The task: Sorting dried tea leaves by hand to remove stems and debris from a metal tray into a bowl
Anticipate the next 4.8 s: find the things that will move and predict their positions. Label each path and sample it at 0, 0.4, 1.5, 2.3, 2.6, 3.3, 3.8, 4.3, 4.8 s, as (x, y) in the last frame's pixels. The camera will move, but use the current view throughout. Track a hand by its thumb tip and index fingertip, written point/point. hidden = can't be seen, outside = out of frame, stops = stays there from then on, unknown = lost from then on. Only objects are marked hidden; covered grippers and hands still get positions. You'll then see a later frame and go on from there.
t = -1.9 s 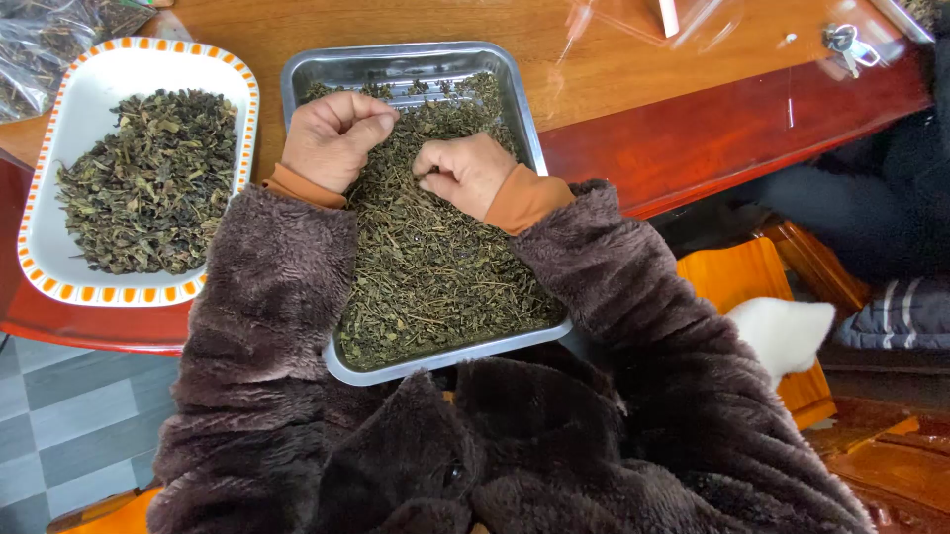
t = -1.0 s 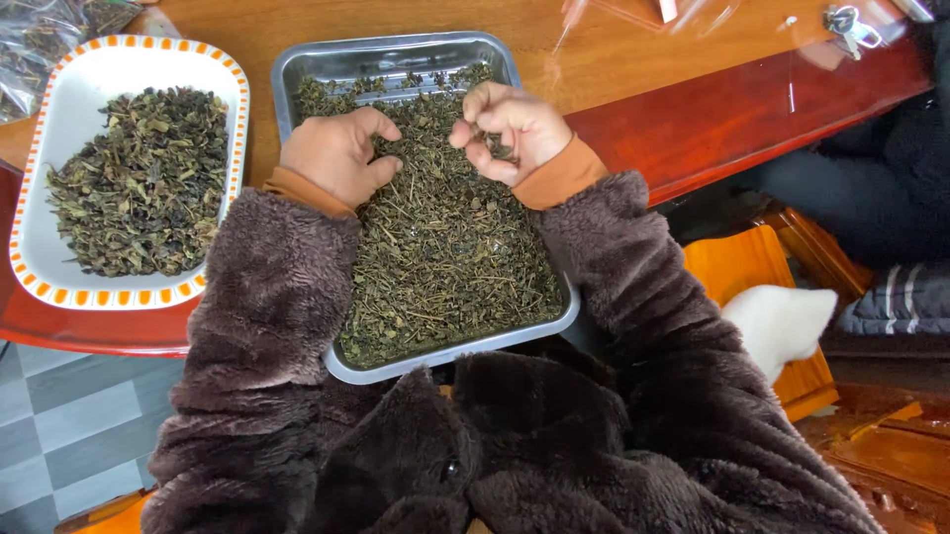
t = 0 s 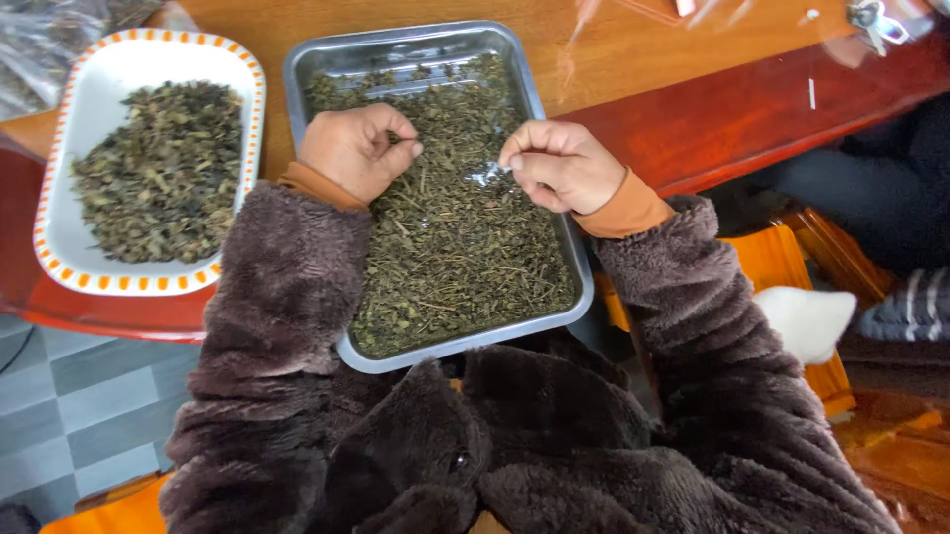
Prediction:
left hand: (409, 146)/(404, 136) (318, 137)/(320, 128) (0, 129)/outside (432, 206)/(446, 199) (470, 222)/(478, 197) (375, 228)/(381, 196) (339, 284)/(340, 220) (349, 211)/(348, 214) (351, 192)/(384, 176)
right hand: (514, 162)/(507, 159) (450, 100)/(438, 132) (314, 97)/(317, 100) (506, 198)/(517, 202) (518, 153)/(517, 158) (502, 199)/(504, 210) (500, 184)/(496, 177) (494, 166)/(480, 158) (506, 144)/(483, 139)

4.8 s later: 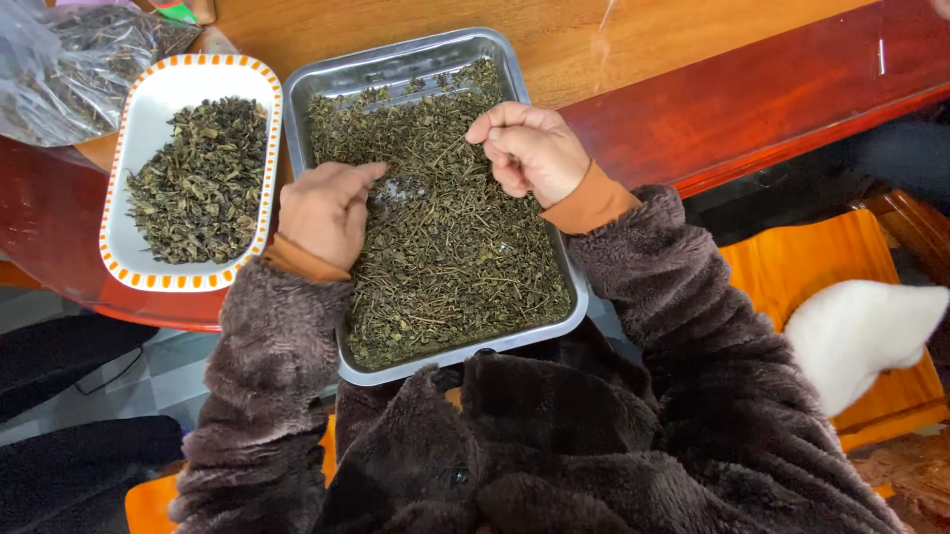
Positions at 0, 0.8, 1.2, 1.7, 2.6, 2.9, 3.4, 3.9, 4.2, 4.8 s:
left hand: (356, 195)/(385, 178) (361, 197)/(375, 189) (398, 182)/(405, 181) (395, 182)/(383, 181) (324, 144)/(322, 136) (330, 131)/(339, 106) (371, 152)/(364, 161) (341, 113)/(348, 121) (330, 119)/(329, 102) (374, 152)/(371, 155)
right hand: (496, 139)/(473, 135) (415, 165)/(416, 174) (426, 171)/(425, 180) (414, 145)/(421, 154) (411, 147)/(409, 156) (438, 137)/(435, 120) (439, 101)/(428, 116) (471, 189)/(462, 182) (466, 168)/(471, 177) (466, 106)/(471, 113)

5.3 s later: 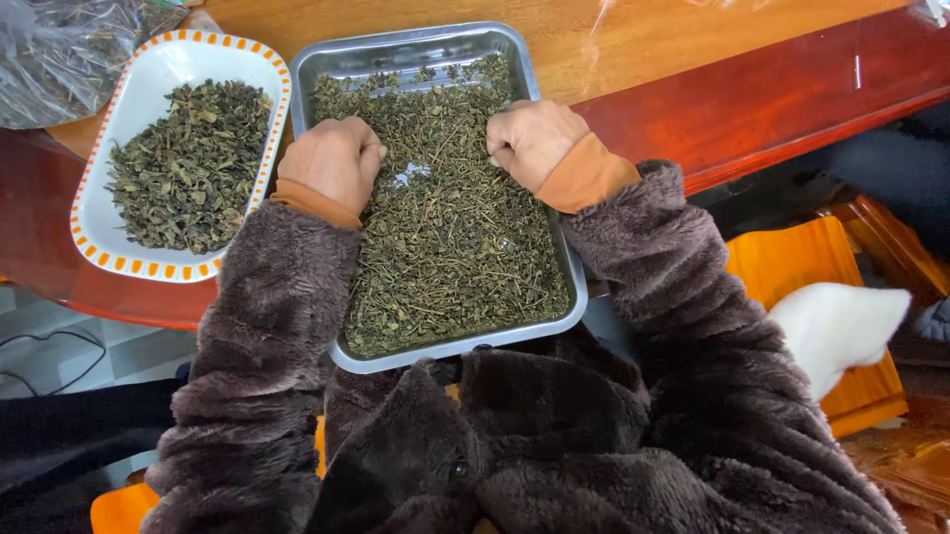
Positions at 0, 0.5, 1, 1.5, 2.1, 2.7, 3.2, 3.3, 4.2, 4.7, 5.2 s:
small handful of dried tea leaves: hidden hidden hidden hidden hidden hidden hidden hidden (348, 215) (336, 220) (304, 200)
left hand: (382, 141)/(367, 157) (329, 112)/(324, 123) (324, 122)/(325, 125) (404, 185)/(408, 171) (417, 219)/(426, 210) (441, 232)/(441, 232) (425, 201)/(431, 207) (417, 191)/(420, 198) (357, 188)/(362, 173) (342, 191)/(348, 173) (310, 164)/(317, 151)
right hand: (498, 153)/(501, 162) (445, 105)/(424, 111) (441, 156)/(421, 173) (437, 210)/(432, 207) (496, 159)/(497, 163) (511, 180)/(504, 159) (514, 149)/(494, 159) (503, 169)/(499, 161) (472, 174)/(470, 178) (422, 89)/(427, 102) (427, 103)/(433, 106)

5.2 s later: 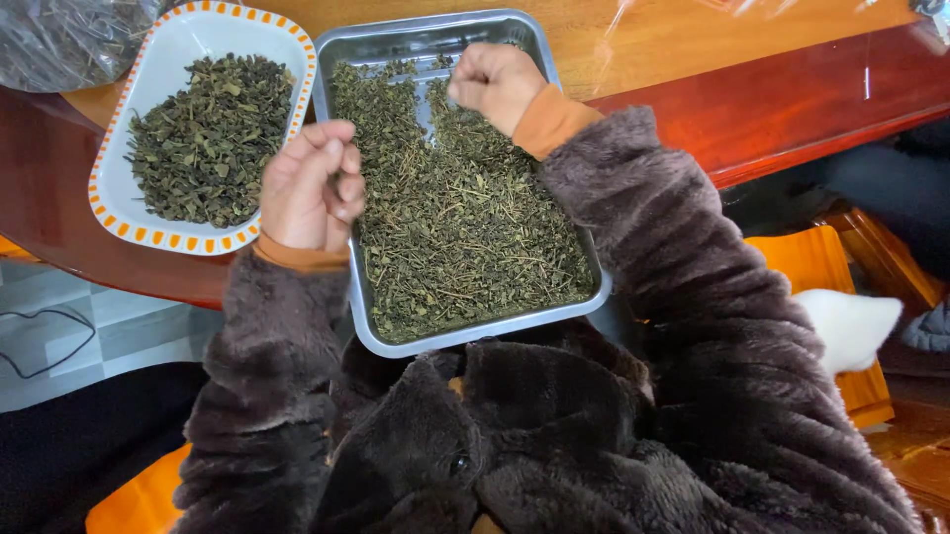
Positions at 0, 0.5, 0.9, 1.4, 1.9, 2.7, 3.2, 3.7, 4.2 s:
small handful of dried tea leaves: (332, 181) hidden hidden hidden hidden hidden (362, 164) hidden hidden
left hand: (341, 145)/(349, 133) (346, 133)/(333, 139) (404, 182)/(409, 191) (378, 174)/(384, 177) (409, 193)/(403, 188) (406, 172)/(408, 160) (356, 156)/(360, 145) (378, 122)/(384, 115) (379, 144)/(397, 119)
right hand: (454, 92)/(461, 95) (427, 87)/(407, 96) (434, 171)/(424, 183) (481, 168)/(477, 196) (462, 183)/(462, 191) (470, 187)/(467, 195) (474, 210)/(467, 203) (476, 193)/(483, 197) (512, 169)/(510, 175)

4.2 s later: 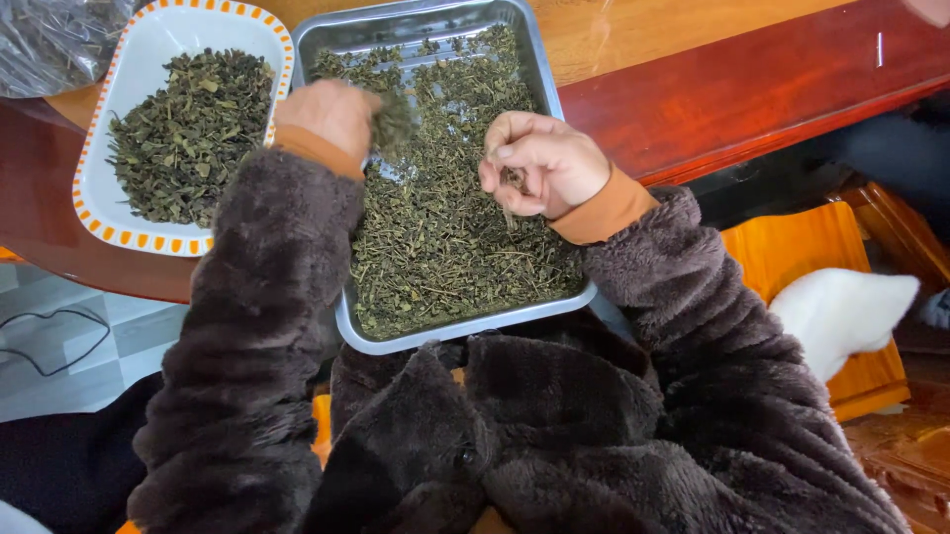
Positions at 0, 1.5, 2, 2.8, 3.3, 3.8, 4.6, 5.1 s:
small handful of dried tea leaves: (512, 181) hidden (506, 208) hidden hidden hidden hidden hidden
left hand: (364, 136)/(382, 109) (433, 172)/(439, 173) (361, 147)/(359, 144) (417, 175)/(414, 162) (414, 184)/(418, 176) (450, 214)/(443, 226) (368, 180)/(367, 172) (383, 158)/(382, 155)
right hand: (496, 158)/(494, 165) (477, 211)/(466, 203) (484, 189)/(469, 190) (460, 205)/(458, 211) (476, 191)/(475, 197) (511, 172)/(509, 173) (410, 139)/(422, 121) (424, 114)/(424, 118)

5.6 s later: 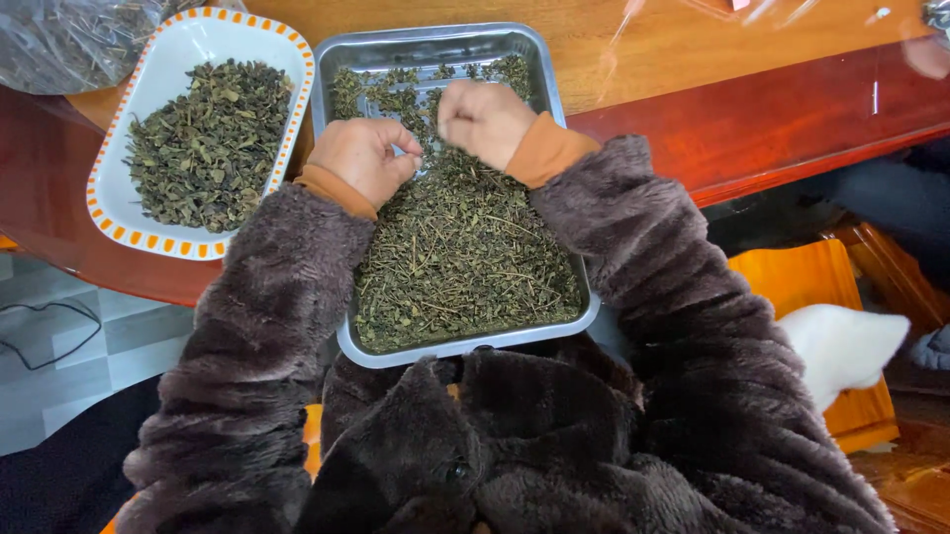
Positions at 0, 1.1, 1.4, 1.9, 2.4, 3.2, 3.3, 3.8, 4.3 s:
left hand: (418, 160)/(416, 157) (405, 151)/(408, 146) (409, 158)/(412, 155) (413, 176)/(415, 169) (418, 157)/(427, 149) (420, 150)/(422, 150) (418, 145)/(420, 148) (401, 164)/(408, 154) (460, 205)/(472, 199)
right hand: (448, 128)/(444, 133) (459, 177)/(444, 182) (474, 172)/(458, 192) (470, 201)/(466, 206) (492, 164)/(494, 172) (473, 193)/(468, 204) (481, 182)/(478, 185) (498, 203)/(493, 201) (504, 180)/(513, 195)

